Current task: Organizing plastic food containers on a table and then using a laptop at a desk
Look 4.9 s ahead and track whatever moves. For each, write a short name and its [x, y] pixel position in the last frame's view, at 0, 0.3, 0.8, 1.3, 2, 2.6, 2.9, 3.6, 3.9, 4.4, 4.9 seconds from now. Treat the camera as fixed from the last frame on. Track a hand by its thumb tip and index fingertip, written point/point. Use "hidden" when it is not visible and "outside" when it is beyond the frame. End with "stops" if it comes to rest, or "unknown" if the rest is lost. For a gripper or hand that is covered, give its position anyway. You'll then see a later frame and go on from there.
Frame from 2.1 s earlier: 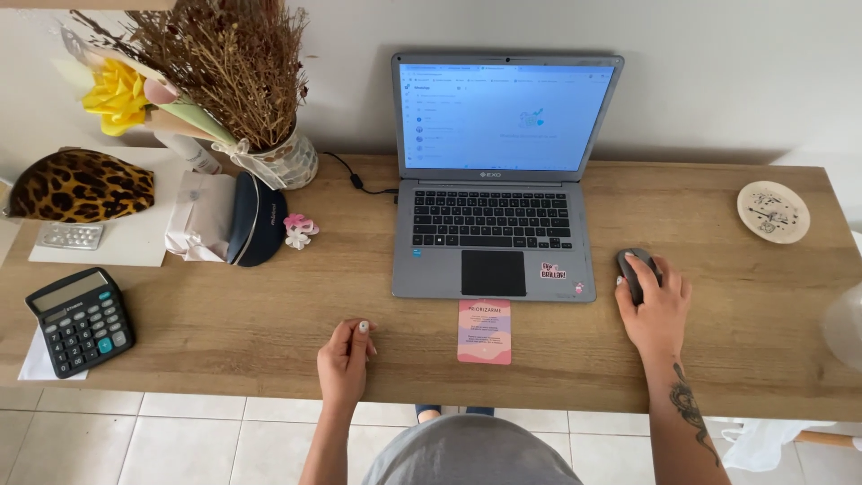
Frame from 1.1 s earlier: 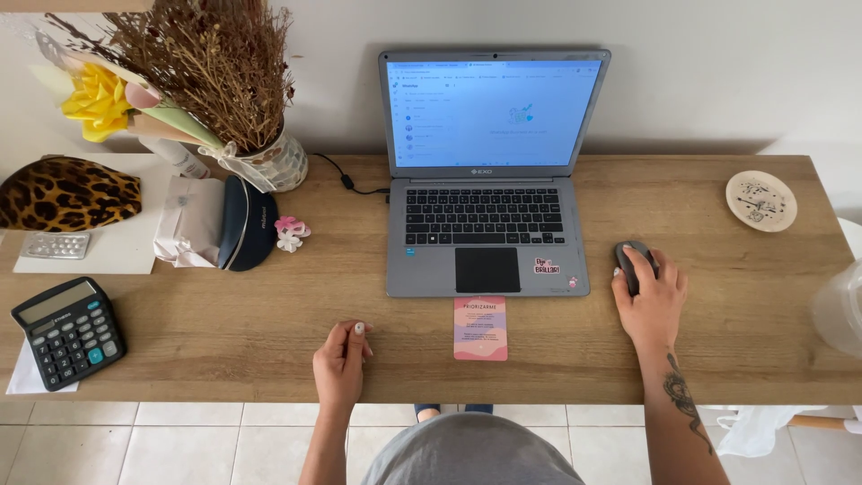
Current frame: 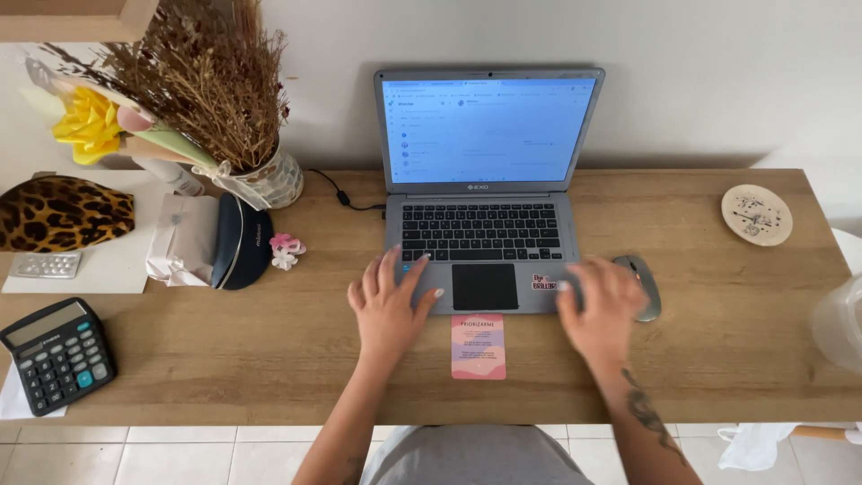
left hand: [435, 289]/[423, 263] [452, 263]/[433, 236] [452, 260]/[432, 230] [473, 249]/[453, 218] [455, 247]/[419, 201] [486, 252]/[465, 225] [484, 259]/[469, 231] [465, 260]/[437, 225] [463, 261]/[435, 227] [465, 262]/[435, 228] [468, 250]/[444, 224]
right hand: [564, 284]/[570, 267] [501, 246]/[501, 228] [499, 261]/[488, 245] [495, 233]/[484, 225] [542, 268]/[537, 241] [511, 267]/[499, 249] [503, 257]/[489, 235] [536, 253]/[521, 242] [543, 258]/[540, 228] [530, 265]/[523, 236] [513, 267]/[503, 251]

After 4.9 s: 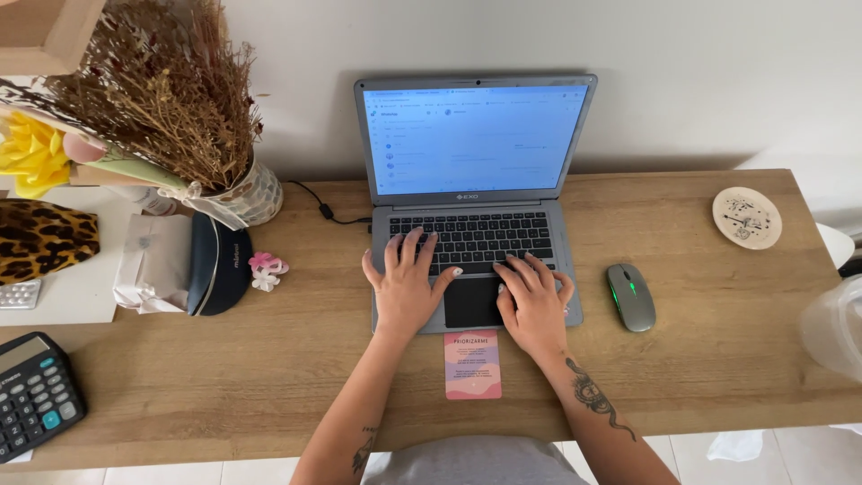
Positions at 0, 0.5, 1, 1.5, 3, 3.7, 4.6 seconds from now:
left hand: [458, 268]/[432, 240] [473, 271]/[451, 240] [463, 271]/[440, 257] [461, 268]/[437, 238] [461, 271]/[434, 224] [466, 280]/[430, 225] [473, 278]/[445, 223]
right hand: [505, 284]/[495, 268] [500, 287]/[482, 269] [495, 244]/[491, 228] [523, 254]/[524, 222] [493, 281]/[479, 267] [498, 280]/[481, 263] [503, 281]/[486, 257]

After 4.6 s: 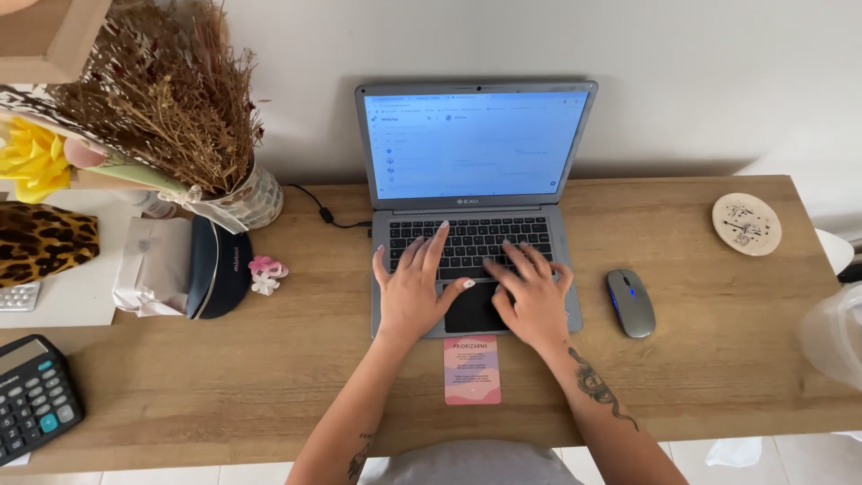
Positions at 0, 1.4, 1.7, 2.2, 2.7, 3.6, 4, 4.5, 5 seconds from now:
left hand: [472, 281]/[444, 226] [464, 280]/[429, 225] [474, 283]/[446, 227] [463, 282]/[445, 235] [478, 279]/[455, 226] [458, 272]/[433, 225] [489, 278]/[473, 228] [477, 275]/[454, 223] [461, 275]/[426, 220]
right hand: [502, 284]/[485, 260] [529, 280]/[524, 249] [497, 273]/[483, 251] [503, 275]/[484, 257] [497, 275]/[478, 256] [514, 283]/[491, 265] [514, 268]/[495, 251] [508, 290]/[487, 273] [490, 281]/[470, 263]

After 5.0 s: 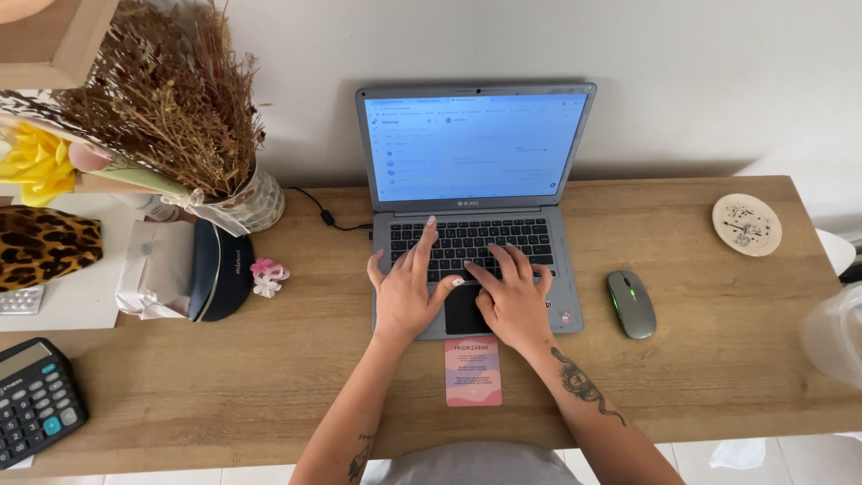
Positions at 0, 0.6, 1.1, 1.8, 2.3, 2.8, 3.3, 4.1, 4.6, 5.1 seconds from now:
left hand: [462, 277]/[427, 224] [464, 282]/[432, 228] [462, 283]/[431, 232] [469, 291]/[442, 237] [467, 290]/[435, 236] [460, 286]/[434, 234] [464, 278]/[436, 225] [459, 278]/[429, 231] stops
right hand: [491, 284]/[471, 266] [504, 280]/[484, 264] [528, 268]/[521, 238] [495, 288]/[477, 269] [496, 284]/[477, 267] [497, 287]/[479, 268] [479, 261]/[463, 246] [532, 274]/[518, 256] [542, 282]/[529, 260] [527, 283]/[511, 264]

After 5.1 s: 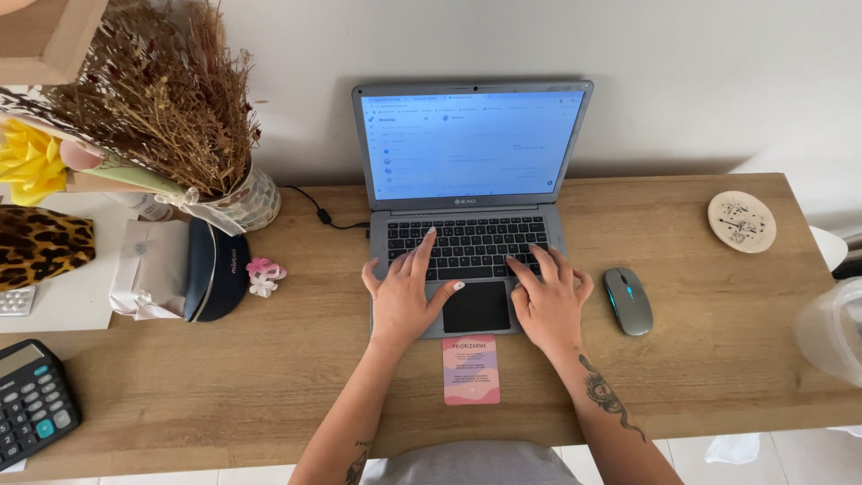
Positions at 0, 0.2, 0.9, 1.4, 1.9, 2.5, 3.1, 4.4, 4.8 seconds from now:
right hand: [524, 281]/[509, 262] [524, 283]/[508, 262] [542, 273]/[537, 250] [540, 271]/[538, 250] [525, 279]/[522, 253] [507, 287]/[497, 265] [496, 283]/[478, 265] [500, 294]/[481, 273] [500, 284]/[487, 263]

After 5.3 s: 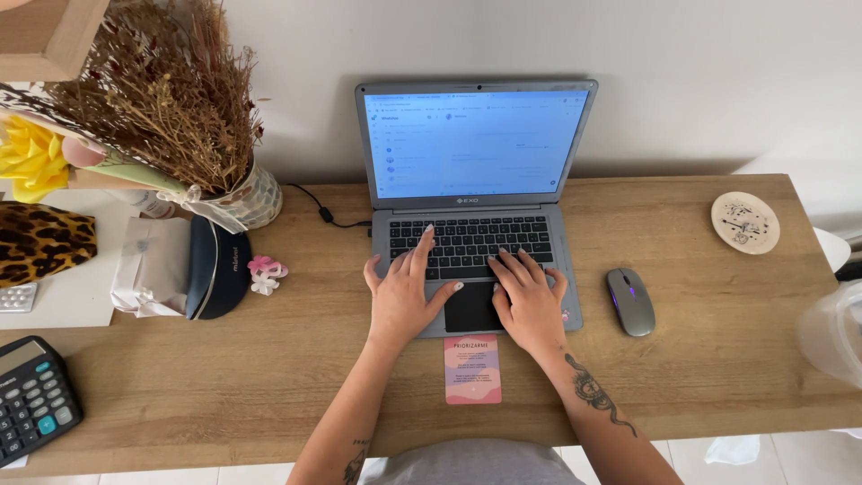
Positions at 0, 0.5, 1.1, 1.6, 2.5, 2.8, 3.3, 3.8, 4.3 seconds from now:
left hand: [459, 284]/[427, 231] [458, 283]/[425, 231] [458, 284]/[426, 231] [458, 283]/[427, 231] [459, 284]/[427, 231] [458, 283]/[426, 231] [478, 281]/[459, 231] [475, 284]/[461, 233] [462, 276]/[436, 225]
right hand: [501, 284]/[490, 262] [501, 285]/[489, 262] [505, 273]/[496, 256] [529, 252]/[528, 227] [530, 253]/[528, 229] [520, 264]/[519, 237] [498, 288]/[485, 270] [492, 274]/[485, 247] [494, 287]/[479, 271]

